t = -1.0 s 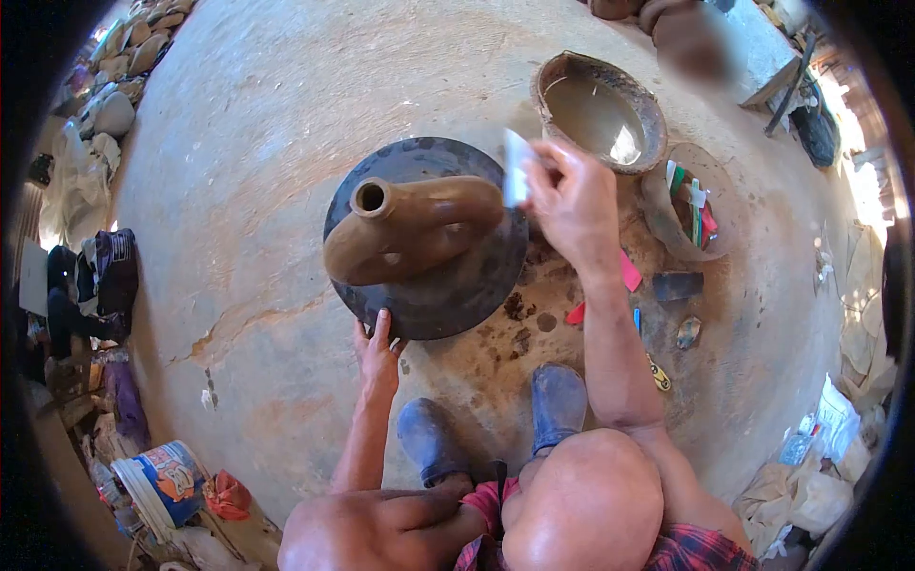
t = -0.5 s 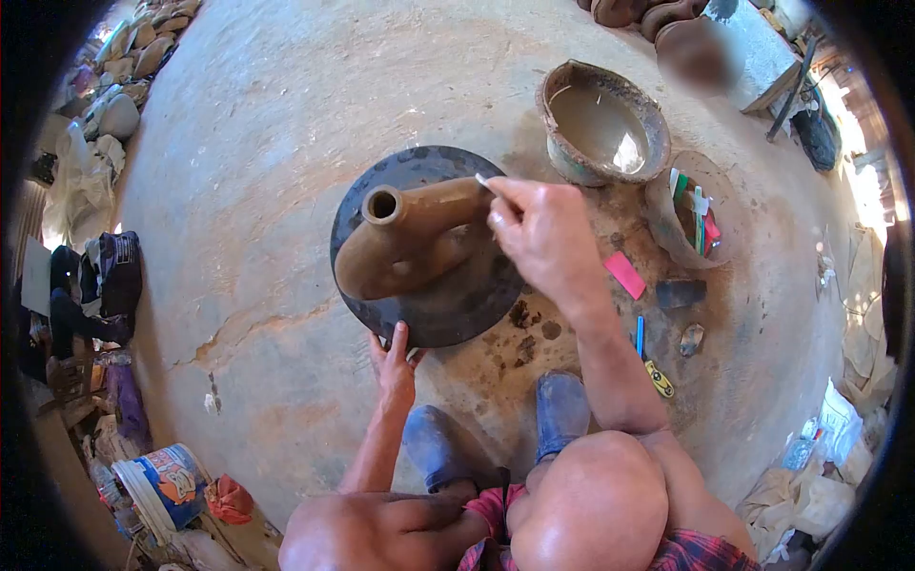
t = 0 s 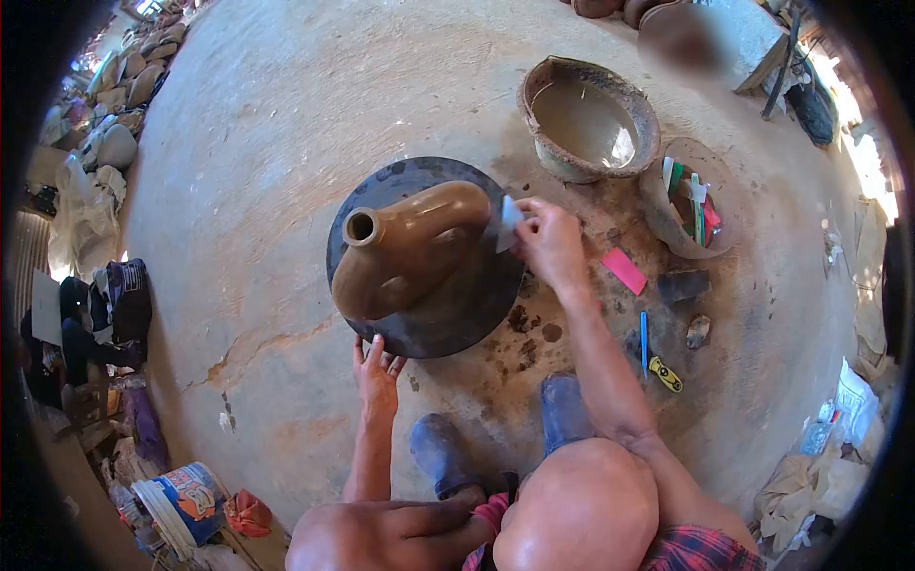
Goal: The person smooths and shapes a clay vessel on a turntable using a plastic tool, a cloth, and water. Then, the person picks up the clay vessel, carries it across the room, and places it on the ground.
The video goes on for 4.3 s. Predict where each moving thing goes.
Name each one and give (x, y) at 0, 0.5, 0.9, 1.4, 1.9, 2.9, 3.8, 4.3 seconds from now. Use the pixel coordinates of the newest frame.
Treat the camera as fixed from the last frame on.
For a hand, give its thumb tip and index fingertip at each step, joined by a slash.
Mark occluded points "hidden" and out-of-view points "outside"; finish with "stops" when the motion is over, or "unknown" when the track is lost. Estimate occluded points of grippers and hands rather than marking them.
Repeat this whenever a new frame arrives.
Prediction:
brown wet clay vessel with spout and two holes: (409, 253) (402, 253) (418, 240) (410, 224) (410, 222) (411, 244) hidden hidden
translucent white plastic scraper: (508, 223) (437, 223) (486, 275) (476, 252) (547, 279) hidden hidden hidden
left hand: (375, 337)/(364, 327) (416, 349)/(404, 341) (377, 327)/(375, 324) (386, 330)/(375, 326) (293, 294)/(296, 293) (336, 203)/(356, 222) unknown
right hand: (522, 218)/(520, 208) (454, 227)/(443, 198) (495, 272)/(492, 258) (481, 249)/(474, 242) (555, 242)/(566, 220) (471, 211)/(471, 229) unknown

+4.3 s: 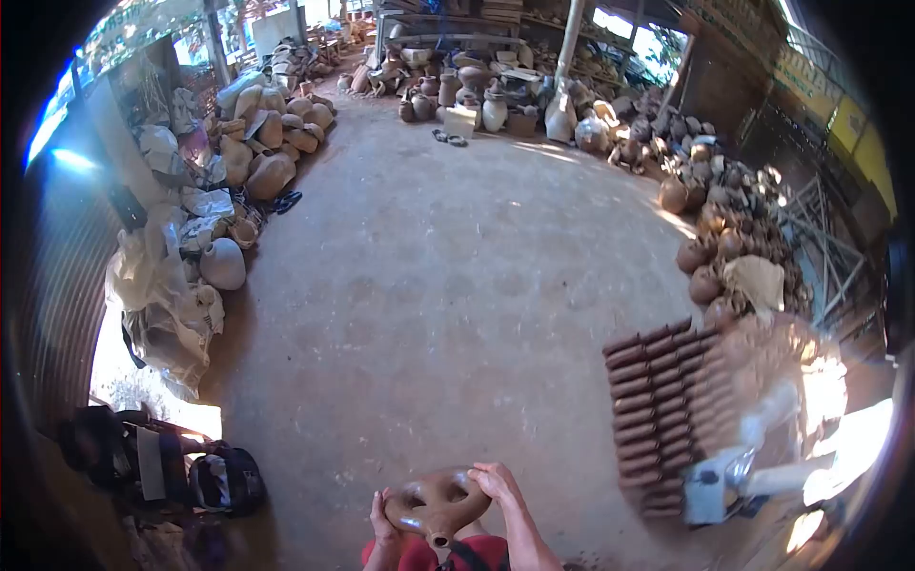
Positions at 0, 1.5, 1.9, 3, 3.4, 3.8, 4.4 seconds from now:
brown wet clay vessel with spout and two holes: (437, 504) (462, 119) (429, 92) (424, 113) (429, 125) stops
left hand: (373, 492)/(396, 487) (433, 116)/(442, 118) (407, 87)/(414, 94) (431, 106)/(431, 109) (435, 118)/(434, 121) stops
right hand: (469, 472)/(474, 465) (475, 112)/(476, 118) (443, 90)/(442, 92) (430, 121)/(429, 125) (434, 131)/(433, 134) stops

